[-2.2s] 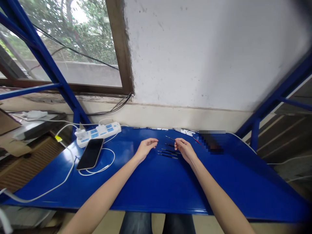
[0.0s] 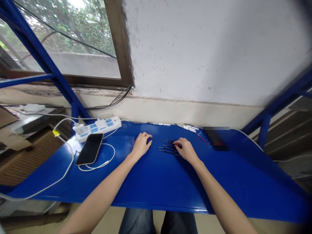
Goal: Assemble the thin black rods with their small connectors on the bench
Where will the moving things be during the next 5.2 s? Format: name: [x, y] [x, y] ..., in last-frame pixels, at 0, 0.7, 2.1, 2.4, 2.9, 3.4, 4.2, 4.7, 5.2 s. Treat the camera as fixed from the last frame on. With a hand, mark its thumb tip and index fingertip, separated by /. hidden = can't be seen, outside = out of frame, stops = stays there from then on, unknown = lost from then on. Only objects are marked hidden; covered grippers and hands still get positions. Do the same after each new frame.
thin black rod: hidden [174, 142] [168, 134] [168, 136] [166, 142] [172, 141] hidden hidden hidden
left hand: [151, 140]/[153, 138] [155, 138]/[156, 139] [158, 136]/[157, 134] [158, 136]/[157, 135] [160, 137]/[159, 138] [159, 139]/[160, 139] [161, 148]/[164, 149] [158, 145]/[162, 144] [159, 145]/[163, 144]
right hand: [176, 145]/[172, 145] [180, 142]/[179, 141] [180, 136]/[177, 134] [179, 137]/[175, 135] [170, 143]/[169, 144] [179, 143]/[177, 144] [174, 150]/[170, 147] stops

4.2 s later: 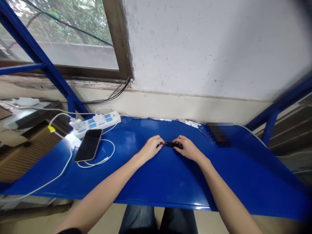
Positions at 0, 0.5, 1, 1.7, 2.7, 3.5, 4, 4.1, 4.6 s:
bundle of thin black rods: [170, 144] [169, 143] [169, 143] hidden [179, 136] stops
left hand: [163, 145]/[166, 146] [160, 141]/[164, 141] [160, 142]/[165, 141] [165, 150]/[165, 139] [153, 140]/[151, 131] [149, 138]/[150, 135] [150, 138]/[152, 140] [152, 138]/[153, 140] [155, 138]/[157, 140]
right hand: [176, 147]/[172, 143] [175, 146]/[171, 141] [175, 146]/[171, 142] [166, 152]/[163, 139] [179, 142]/[179, 133] [185, 141]/[183, 138] [184, 140]/[183, 140] stops

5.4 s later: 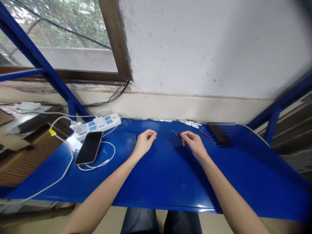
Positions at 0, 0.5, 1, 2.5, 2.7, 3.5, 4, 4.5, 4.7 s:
thin black rod: [177, 133] [173, 133] [169, 136] [168, 146] stops
thin black rod: hidden hidden hidden hidden hidden [179, 140] [173, 136] [174, 133] [171, 135]
left hand: [156, 134]/[156, 136] [161, 135]/[160, 134] [163, 137]/[162, 135] [148, 138]/[151, 137] [149, 139]/[151, 139] [159, 139]/[160, 140] [158, 134]/[157, 138] [160, 134]/[158, 136] [162, 136]/[159, 135]
right hand: [181, 134]/[181, 137] [183, 133]/[178, 132] [180, 135]/[175, 134] [174, 144]/[170, 144] [182, 140]/[179, 138] [184, 141]/[183, 142] [178, 137]/[178, 139] [182, 134]/[178, 133] [181, 134]/[177, 134]

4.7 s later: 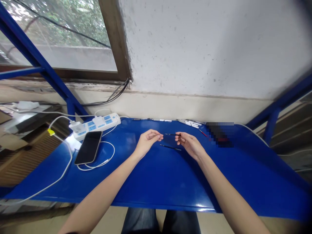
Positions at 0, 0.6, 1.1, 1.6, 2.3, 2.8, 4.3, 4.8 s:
thin black rod: [171, 135] [168, 138] [168, 138] [166, 141] [167, 144] [165, 146] stops
left hand: [161, 135]/[159, 135] [164, 138]/[162, 137] [165, 140]/[163, 139] [162, 137]/[163, 137] [148, 137]/[151, 135] [149, 137]/[151, 139] [157, 139]/[161, 140] [160, 137]/[159, 136]
right hand: [181, 134]/[176, 134] [177, 136]/[172, 137] [177, 137]/[172, 137] [172, 144]/[169, 145] [171, 148]/[167, 145] [168, 147]/[162, 146] [182, 140]/[181, 142] [178, 136]/[178, 139]

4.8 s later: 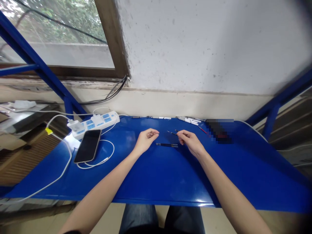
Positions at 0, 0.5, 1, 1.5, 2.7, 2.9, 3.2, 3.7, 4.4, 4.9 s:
thin black rod: [173, 133] [172, 134] [168, 133] [168, 133] [168, 139] [167, 140] stops
left hand: [159, 135]/[159, 134] [158, 131]/[158, 135] [162, 134]/[160, 133] [162, 135]/[161, 134] [147, 135]/[150, 132] [147, 135]/[150, 133] [148, 135]/[150, 135] [151, 135]/[152, 137] [156, 136]/[157, 138] [158, 137]/[158, 139]
right hand: [177, 133]/[178, 136] [181, 131]/[177, 131] [179, 132]/[173, 132] [179, 133]/[173, 132] [175, 140]/[170, 140] [173, 141]/[169, 141] [169, 146]/[165, 142] [171, 144]/[166, 141] [184, 137]/[182, 134] [181, 138]/[181, 140]

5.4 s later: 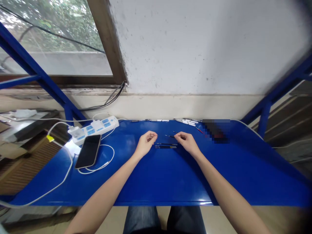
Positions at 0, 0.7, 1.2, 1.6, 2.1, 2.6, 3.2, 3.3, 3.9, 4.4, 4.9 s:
thin black rod: [171, 136] [166, 135] [167, 134] [165, 138] [164, 142] [170, 138] [163, 142] [163, 143] [165, 144] stops
thin black rod: [178, 132] [178, 132] [178, 132] [178, 132] [178, 132] [178, 132] [178, 132] [178, 132] [178, 131] [179, 133] [171, 127]
left hand: [158, 137]/[157, 136] [157, 134]/[157, 135] [159, 135]/[157, 134] [161, 138]/[160, 138] [160, 141]/[162, 136] [145, 135]/[148, 132] [149, 136]/[151, 139] [151, 137]/[153, 139] [153, 136]/[154, 138] [154, 135]/[156, 137] [154, 133]/[154, 134]
right hand: [174, 136]/[176, 139] [176, 133]/[172, 133] [177, 132]/[173, 132] [172, 138]/[168, 137] [169, 144]/[166, 144] [175, 139]/[171, 140] [166, 147]/[164, 143] [167, 148]/[163, 144] [180, 136]/[178, 133] [185, 137]/[184, 137] [177, 132]/[177, 135]

